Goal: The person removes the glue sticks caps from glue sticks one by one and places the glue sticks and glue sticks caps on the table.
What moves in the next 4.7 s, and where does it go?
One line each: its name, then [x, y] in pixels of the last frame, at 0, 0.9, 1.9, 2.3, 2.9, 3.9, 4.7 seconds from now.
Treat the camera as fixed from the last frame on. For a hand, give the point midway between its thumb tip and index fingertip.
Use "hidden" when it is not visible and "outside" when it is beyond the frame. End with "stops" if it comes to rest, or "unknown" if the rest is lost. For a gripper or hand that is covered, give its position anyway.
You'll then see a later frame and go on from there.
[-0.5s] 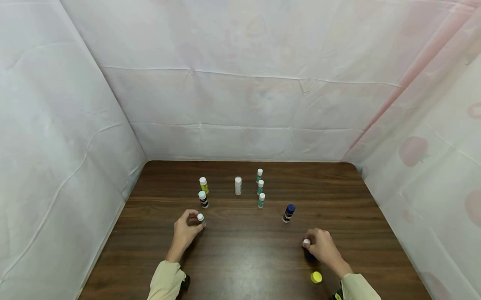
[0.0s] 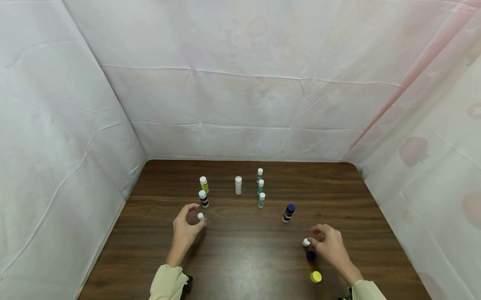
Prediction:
navy blue glue stick: [288, 215] [288, 215] [288, 215] [288, 215] [288, 216] [285, 215] [279, 220]
left hand: [200, 215] [233, 212] [266, 217] [274, 216] [285, 216] [284, 219] [279, 222]
right hand: [310, 238] [309, 222] [298, 212] [293, 210] [286, 209] [285, 211] [286, 215]

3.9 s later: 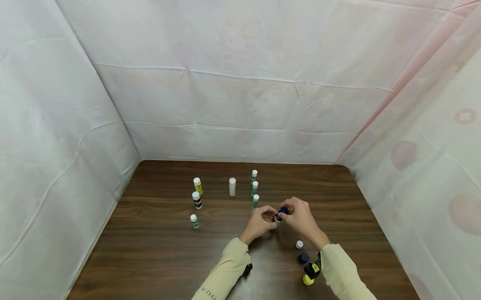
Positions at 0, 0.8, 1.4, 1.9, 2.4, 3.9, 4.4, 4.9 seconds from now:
navy blue glue stick: [278, 217] [272, 222] [259, 236] [242, 241] [234, 242] [194, 240] stops
navy blue cap: [283, 212] [284, 215] [277, 230] [284, 233] [281, 234] [300, 226] [299, 228] [297, 231]
left hand: [277, 221] [272, 224] [259, 239] [240, 245] [230, 246] [191, 244] stops
right hand: [279, 213] [279, 217] [275, 234] [282, 238] [282, 240] [299, 229] [297, 229] [294, 233]

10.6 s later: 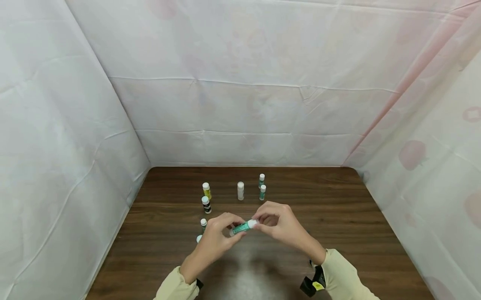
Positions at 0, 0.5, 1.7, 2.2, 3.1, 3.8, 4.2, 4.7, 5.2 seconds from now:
small green glue stick: [241, 227] [240, 235] [240, 239] [238, 227] [233, 210] [232, 196] [228, 197] stops
small white cap: [253, 223] [252, 229] [259, 231] [273, 222] [293, 225] [293, 234] [295, 237] stops
left hand: [245, 232] [243, 239] [241, 245] [237, 231] [233, 211] [231, 198] [227, 198] stops
right hand: [253, 226] [251, 232] [259, 235] [273, 226] [291, 227] [292, 236] [296, 240] [295, 242] [293, 237]

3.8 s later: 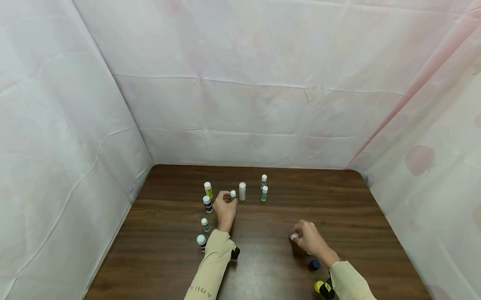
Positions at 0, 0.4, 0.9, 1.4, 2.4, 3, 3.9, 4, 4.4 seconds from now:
left hand: [232, 198] [228, 199] [225, 197] [227, 201] [239, 202] [242, 197] stops
right hand: [293, 239] [297, 243] [295, 245] [293, 240] [265, 201] [247, 189] [244, 192] [244, 192] unknown

